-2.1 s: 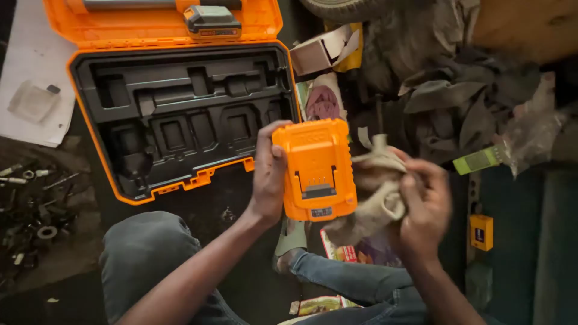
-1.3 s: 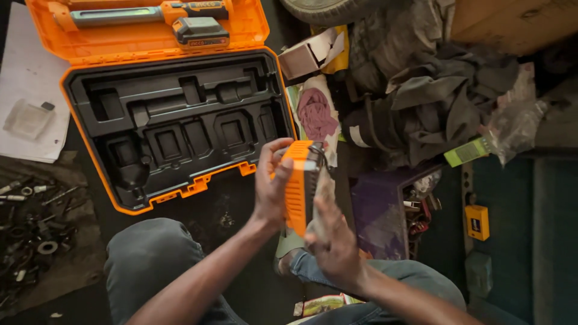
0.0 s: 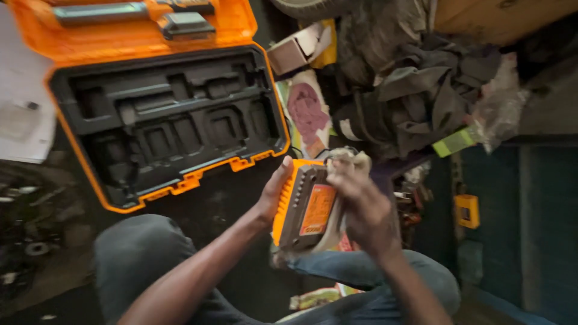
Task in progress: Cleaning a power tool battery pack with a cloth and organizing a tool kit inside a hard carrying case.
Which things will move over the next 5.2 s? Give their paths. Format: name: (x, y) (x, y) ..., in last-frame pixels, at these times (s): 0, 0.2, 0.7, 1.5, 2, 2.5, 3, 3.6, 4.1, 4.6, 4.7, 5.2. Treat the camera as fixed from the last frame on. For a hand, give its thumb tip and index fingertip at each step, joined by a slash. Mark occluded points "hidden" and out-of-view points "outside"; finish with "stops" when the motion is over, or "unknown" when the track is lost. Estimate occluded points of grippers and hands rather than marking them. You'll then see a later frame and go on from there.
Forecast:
orange and black battery charger with cord: (305, 206) (296, 208) (291, 229) (294, 236) (288, 225) (291, 223) (290, 225) (293, 211) (272, 177) (266, 161) (264, 169) (274, 177)
beige cleaning cloth: (347, 185) (335, 216) (344, 234) (324, 199) (328, 190) (350, 209) (339, 210) (334, 203) (316, 213) (298, 222) (284, 228) (295, 187)
left hand: (286, 159)/(322, 170) (277, 157)/(315, 175) (279, 188)/(314, 192) (287, 212)/(325, 195) (281, 205)/(308, 192) (287, 205)/(300, 197) (299, 210)/(301, 199) (298, 195)/(295, 183) (253, 151)/(261, 145) (234, 139)/(253, 136) (230, 136)/(251, 135) (247, 142)/(269, 145)
right hand: (345, 191)/(331, 178) (348, 182)/(337, 165) (353, 215)/(337, 194) (334, 224)/(325, 199) (330, 241)/(321, 203) (343, 239)/(340, 216) (324, 238)/(326, 220) (325, 255)/(322, 241) unknown

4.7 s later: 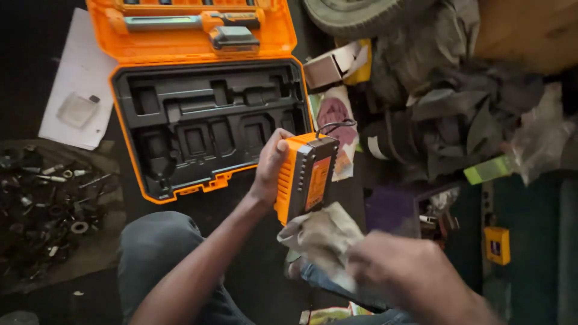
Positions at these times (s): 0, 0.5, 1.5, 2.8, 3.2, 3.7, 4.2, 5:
orange and black battery charger with cord: (307, 178) (316, 187) (305, 168) (314, 153) (313, 155) (307, 150) (276, 115) (289, 115)
beige cleaning cloth: (323, 237) (335, 198) (336, 160) (322, 195) (347, 164) (334, 179) (296, 175) (336, 168)
left hand: (281, 145)/(297, 146) (296, 152)/(313, 156) (312, 136)/(292, 141) (274, 123)/(291, 115) (300, 136)/(280, 129) (269, 135)/(270, 140) (247, 123)/(239, 130) (254, 123)/(262, 126)
right hand: (357, 278)/(356, 267) (310, 227)/(321, 206) (312, 176)/(315, 147) (350, 175)/(347, 155) (356, 164)/(349, 165) (333, 184)/(338, 161) (309, 182)/(307, 167) (362, 181)/(365, 158)

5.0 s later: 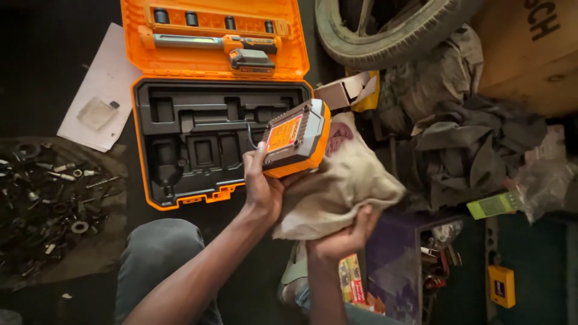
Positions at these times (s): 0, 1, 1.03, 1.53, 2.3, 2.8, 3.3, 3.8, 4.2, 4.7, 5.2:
orange and black battery charger with cord: (294, 138) (323, 162) (325, 163) (349, 174) (346, 196) (281, 122) (269, 115) (275, 118) (279, 117) (288, 130) (291, 128)
beige cleaning cloth: (339, 191) (336, 206) (337, 205) (371, 203) (358, 169) (314, 266) (315, 287) (340, 137) (280, 136) (306, 95) (288, 184)
left hand: (261, 144)/(268, 147) (304, 164)/(290, 140) (305, 164)/(292, 140) (323, 177)/(308, 155) (340, 214)/(328, 168) (280, 128)/(258, 117) (270, 121)/(250, 112) (254, 119)/(252, 108) (256, 121)/(252, 104) (275, 132)/(268, 111) (256, 129)/(266, 107)
right hand: (364, 206)/(368, 183) (352, 162)/(360, 141) (354, 164)/(363, 142) (376, 175)/(382, 152) (353, 190)/(350, 159) (297, 322)/(285, 306) (208, 293)/(184, 289) (351, 146)/(368, 133) (275, 162)/(269, 138) (294, 112)/(295, 86) (305, 149)/(313, 120)

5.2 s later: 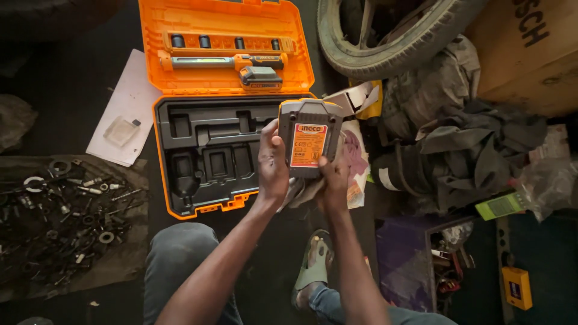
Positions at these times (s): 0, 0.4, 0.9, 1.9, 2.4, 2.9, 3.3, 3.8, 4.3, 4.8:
orange and black battery charger with cord: (309, 137) (290, 142) (287, 147) (285, 151) (290, 157) (294, 160) (287, 150) stops
beige cleaning cloth: (307, 190) (314, 166) (342, 167) (307, 160) (332, 161) (304, 154) (292, 183) (326, 167) (350, 171) (312, 173)
left hand: (279, 138)/(285, 120) (291, 141)/(259, 107) (254, 134)/(285, 121) (249, 138)/(293, 126) (259, 142)/(297, 133) (266, 147)/(293, 142) (252, 135)/(291, 124) (247, 140)/(288, 124) (244, 136)/(288, 121) (243, 135)/(284, 120)
right hand: (323, 156)/(328, 131) (295, 179)/(319, 159) (352, 169)/(353, 151) (295, 183)/(302, 157) (320, 185)/(328, 169) (295, 171)/(293, 155) (286, 197)/(287, 178) (322, 150)/(324, 133) (357, 157)/(362, 150) (305, 175)/(313, 158)

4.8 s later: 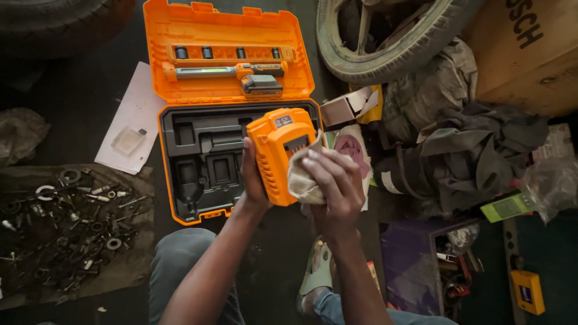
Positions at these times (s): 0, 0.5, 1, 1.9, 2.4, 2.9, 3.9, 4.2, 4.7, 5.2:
orange and black battery charger with cord: (284, 155) (285, 158) (278, 153) (277, 153) (276, 153) (268, 145) (275, 147) (287, 145) (270, 134) (215, 119)
beige cleaning cloth: (307, 173) (341, 178) (327, 193) (299, 173) (303, 170) (309, 174) (289, 198) (317, 186) (302, 207) (380, 210)
left hand: (242, 139)/(281, 124) (241, 141)/(284, 127) (228, 138)/(281, 119) (234, 136)/(278, 123) (235, 135)/(278, 122) (222, 132)/(267, 115) (227, 135)/(267, 119) (238, 131)/(282, 118) (233, 129)/(246, 110) (169, 117)/(188, 92)
right hand: (300, 175)/(307, 159) (342, 173)/(349, 161) (326, 184)/(329, 173) (280, 188)/(292, 162) (288, 184)/(297, 160) (295, 190)/(300, 174) (286, 189)/(294, 184) (330, 158)/(330, 146) (282, 192)/(281, 181) (376, 207)/(371, 204)

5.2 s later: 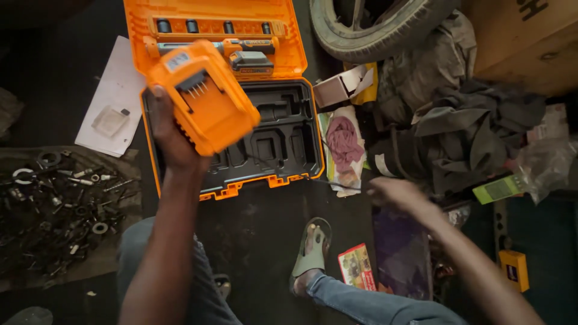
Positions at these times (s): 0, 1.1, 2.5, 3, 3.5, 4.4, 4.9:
orange and black battery charger with cord: (203, 97) (190, 123) (231, 142) (299, 217) (296, 221) (283, 215) (298, 244)
beige cleaning cloth: (377, 193) (379, 176) (376, 176) (339, 181) (346, 181) (341, 191) (308, 172)
left hand: (151, 93)/(172, 66) (137, 111)/(175, 88) (187, 111)/(213, 96) (324, 194)/(318, 182) (312, 195)/(314, 189) (284, 175)/(301, 172) (308, 203)/(325, 199)
right hand: (374, 190)/(368, 187) (382, 166)/(380, 159) (368, 167)/(370, 156) (334, 173)/(337, 164) (348, 169)/(343, 160) (347, 183)/(340, 169) (336, 189)/(315, 166)

